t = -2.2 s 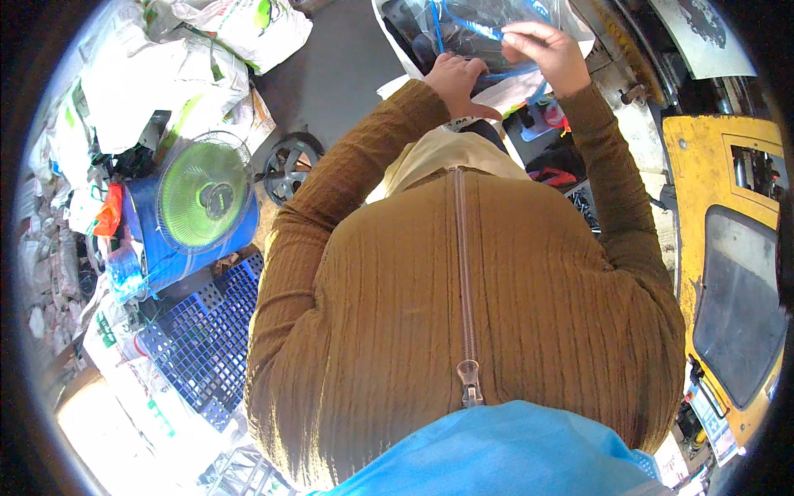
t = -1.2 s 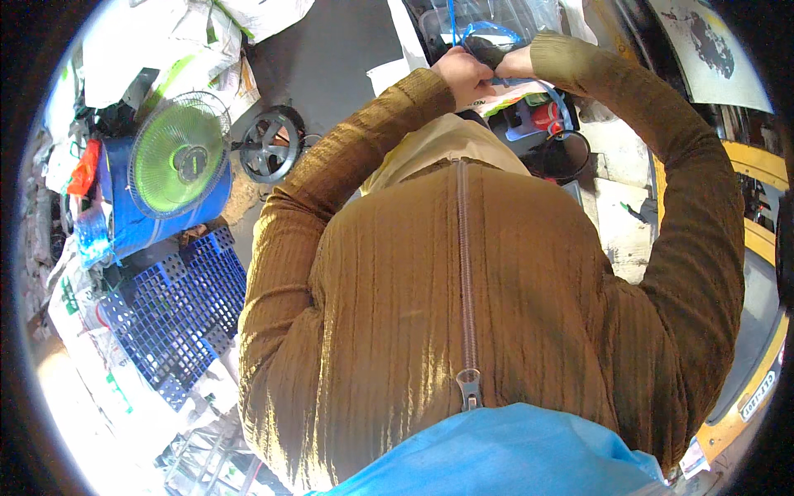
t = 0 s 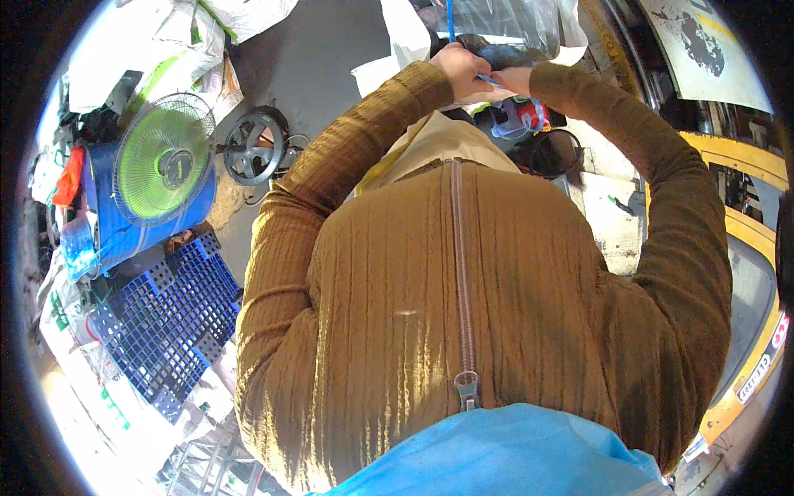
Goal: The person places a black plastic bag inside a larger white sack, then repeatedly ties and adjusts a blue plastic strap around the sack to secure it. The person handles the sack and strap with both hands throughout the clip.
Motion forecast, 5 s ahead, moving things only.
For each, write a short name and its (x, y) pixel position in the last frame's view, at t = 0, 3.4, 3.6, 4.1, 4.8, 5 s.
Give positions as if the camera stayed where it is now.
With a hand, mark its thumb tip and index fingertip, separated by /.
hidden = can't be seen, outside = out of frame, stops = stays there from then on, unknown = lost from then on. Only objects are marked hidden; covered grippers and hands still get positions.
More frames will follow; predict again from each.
blue plastic strap: (486, 79) outside outside (458, 16) outside outside
large white woven sack: (447, 68) (475, 64) (483, 61) (472, 73) stops
clear plastic bag of black parts: (496, 27) (488, 22) (503, 22) (518, 7) stops
left hand: (487, 94)/(479, 81) outside/(483, 13) outside outside outside outside
right hand: (489, 96)/(485, 89) outside outside outside (616, 340)/(619, 337) (631, 384)/(635, 384)

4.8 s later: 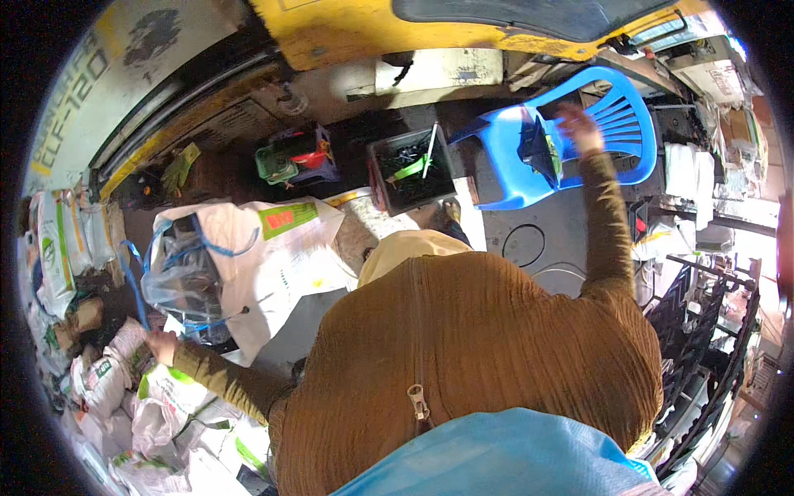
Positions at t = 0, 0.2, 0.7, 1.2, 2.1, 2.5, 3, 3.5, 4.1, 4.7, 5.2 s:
blue plastic strap: (134, 288) (127, 336) (136, 337) (119, 269) (125, 290) (129, 290) (130, 288) (122, 269) (125, 264) stops
yellow sliding machine door with window: (478, 19) (478, 19) (482, 3) outside outside outside outside outside outside outside outside
black molded plastic part: hidden hidden hidden hidden hidden hidden outside (545, 130) (522, 145) stops
left hand: (163, 330)/(148, 326) (166, 361)/(155, 366) (162, 346)/(160, 352) (164, 255)/(160, 259) (153, 315)/(158, 324) (155, 324)/(163, 322) (154, 321)/(163, 333) (134, 307)/(146, 311) (140, 292)/(153, 293) (143, 282)/(152, 286) (147, 282)/(154, 287)
right hand: (565, 114)/(563, 105) (629, 83)/(630, 76) (624, 25)/(628, 24) outside outside outside outside (558, 124)/(554, 122) (492, 37)/(496, 13) outside (623, 20)/(612, 21)

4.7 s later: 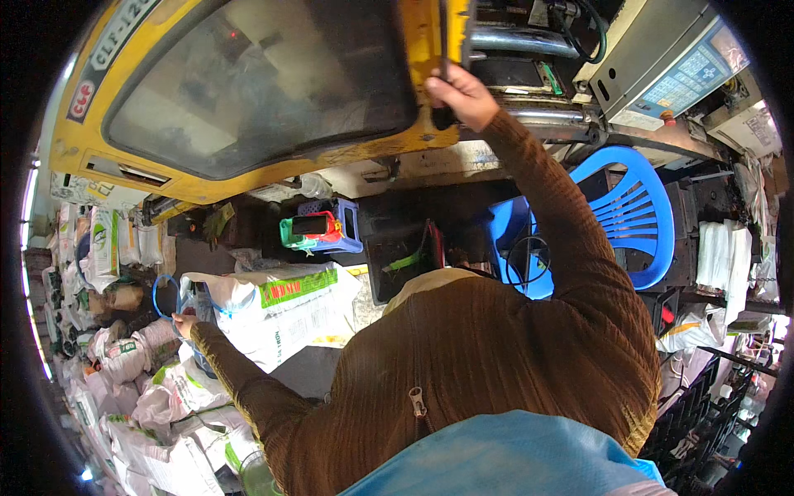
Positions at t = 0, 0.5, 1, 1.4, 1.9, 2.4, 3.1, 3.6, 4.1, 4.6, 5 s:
blue plastic strap: (161, 293) (161, 295) (162, 297) (175, 317) (201, 373) (178, 366) (226, 338) (233, 291) (218, 235) (220, 271) (221, 285)
large white woven sack: (273, 310) (273, 310) (273, 310) (273, 310) (273, 310) (273, 310) (273, 310) (273, 310) (263, 316) (257, 323) (247, 316)
yellow sliding machine door with window: (261, 81) (384, 68) (463, 68) (474, 63) (384, 121) stops
small black and green cutter: hidden (383, 172) (383, 172) (383, 172) (383, 172) hidden hidden hidden (278, 217) (198, 251) (185, 255)
left hand: (170, 311)/(178, 314) (173, 313)/(179, 316) (182, 311)/(175, 312) (173, 324)/(181, 319) (175, 377)/(186, 379) (184, 387)/(195, 395) (162, 364)/(173, 370) (191, 302)/(191, 314) (202, 272)/(212, 286) (208, 282)/(213, 286) (211, 291)/(213, 287)
right hand: (428, 85)/(423, 83) (623, 84)/(611, 89) (657, 96)/(664, 96) (627, 110)/(628, 113) (253, 338)/(246, 335) (161, 306)/(156, 299) (393, 240)/(395, 224) (430, 189)/(428, 181) (314, 198)/(315, 195) (228, 263)/(228, 262) (214, 266)/(212, 267)

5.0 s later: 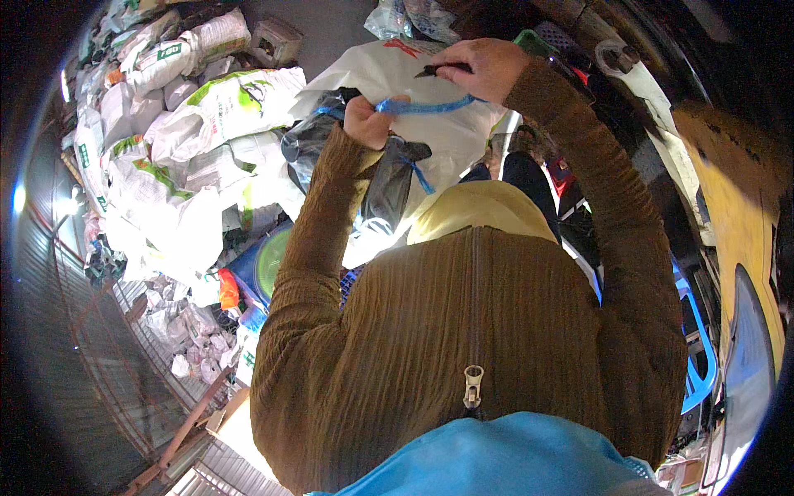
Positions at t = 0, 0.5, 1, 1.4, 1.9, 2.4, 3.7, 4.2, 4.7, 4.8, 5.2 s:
blue plastic strap: (428, 107) (420, 123) (420, 125) (418, 111) (422, 96) (398, 110) (264, 195) (268, 188) (353, 102) (361, 97) (358, 97)
large white woven sack: (403, 118) (396, 121) (397, 118) (418, 127) (425, 130) (381, 190) (408, 137) (414, 133) (412, 130) (418, 126) (410, 133)
small black and green cutter: (437, 71) (423, 86) (440, 92) (523, 68) (670, 194) hidden hidden hidden hidden hidden hidden
left hand: (401, 105)/(406, 96) (407, 110)/(410, 108) (409, 109)/(414, 107) (388, 104)/(395, 100) (380, 91)/(382, 85) (358, 137)/(358, 118) (265, 205)/(280, 212) (268, 192)/(284, 200) (270, 186)/(277, 191) stops
right hand: (442, 74)/(430, 63) (428, 90)/(416, 79) (443, 98)/(430, 89) (524, 81)/(521, 60) (686, 200)/(688, 199) (553, 114)/(560, 41) (470, 51)/(459, 53) (479, 39)/(471, 39) (489, 44)/(482, 46) (509, 37)/(499, 38) (483, 43)/(464, 42)

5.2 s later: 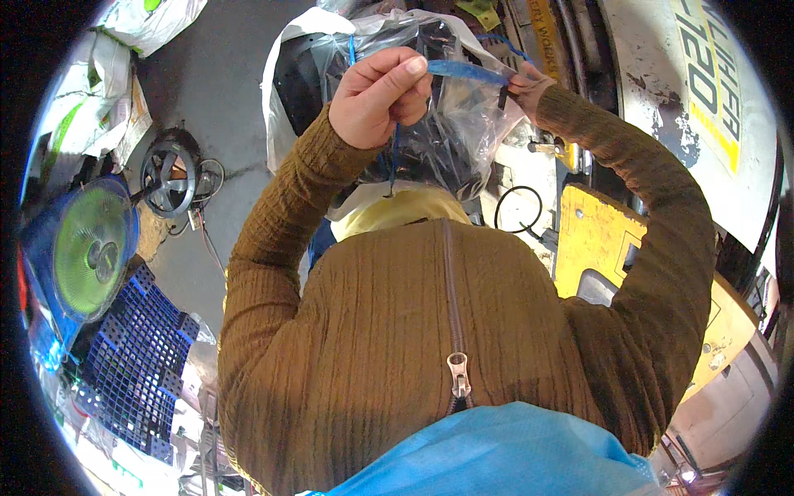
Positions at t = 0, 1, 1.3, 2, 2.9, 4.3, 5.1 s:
blue plastic strap: (469, 72) (487, 66) (481, 78) (508, 44) (550, 102) (574, 129) (559, 76)
large white woven sack: (397, 118) (401, 115) (394, 116) (425, 115) (458, 125) (458, 125) (403, 102)
left hand: (413, 66)/(423, 80) (450, 59)/(447, 78) (450, 56)/(447, 81) (467, 54)/(460, 74) (479, 74)/(453, 81) outside (561, 74)/(544, 89)
right hand: (512, 100)/(503, 91) (528, 75)/(513, 66) (519, 71)/(506, 70) (519, 95)/(510, 83) (626, 101)/(620, 106) (705, 105)/(693, 106) (492, 97)/(488, 91)

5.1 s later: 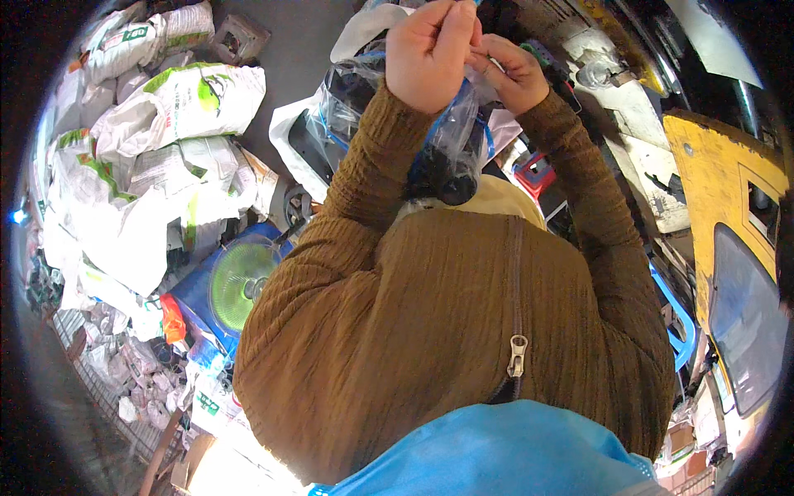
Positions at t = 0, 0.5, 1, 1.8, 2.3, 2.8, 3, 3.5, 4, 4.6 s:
blue plastic strap: (469, 10) (490, 9) outside (335, 65) (378, 100) (339, 156) (357, 142) (330, 191) (332, 200) (329, 206)
large white woven sack: (391, 124) (387, 122) (396, 114) (414, 125) (414, 125) (414, 125) (403, 121) (414, 117) (426, 133) (432, 136)
small black and green cutter: hidden hidden hidden hidden (661, 186) (626, 150) (429, 177) (315, 175) (315, 189) (317, 189)
left hand: (464, 9)/(471, 36) (447, 15)/(450, 51) (434, 11)/(435, 50) (350, 112)/(364, 122) (340, 119)/(355, 120) (263, 195)/(276, 188) (323, 176)/(302, 184) (315, 194)/(313, 199) stops
right hand: (473, 66)/(466, 62) (450, 71)/(445, 68) (454, 93)/(486, 53) (544, 108)/(559, 89) (652, 184)/(647, 182) (624, 141)/(617, 130) (435, 185)/(418, 157) (317, 170)/(318, 159) (320, 184)/(326, 174) (335, 187)/(332, 179)

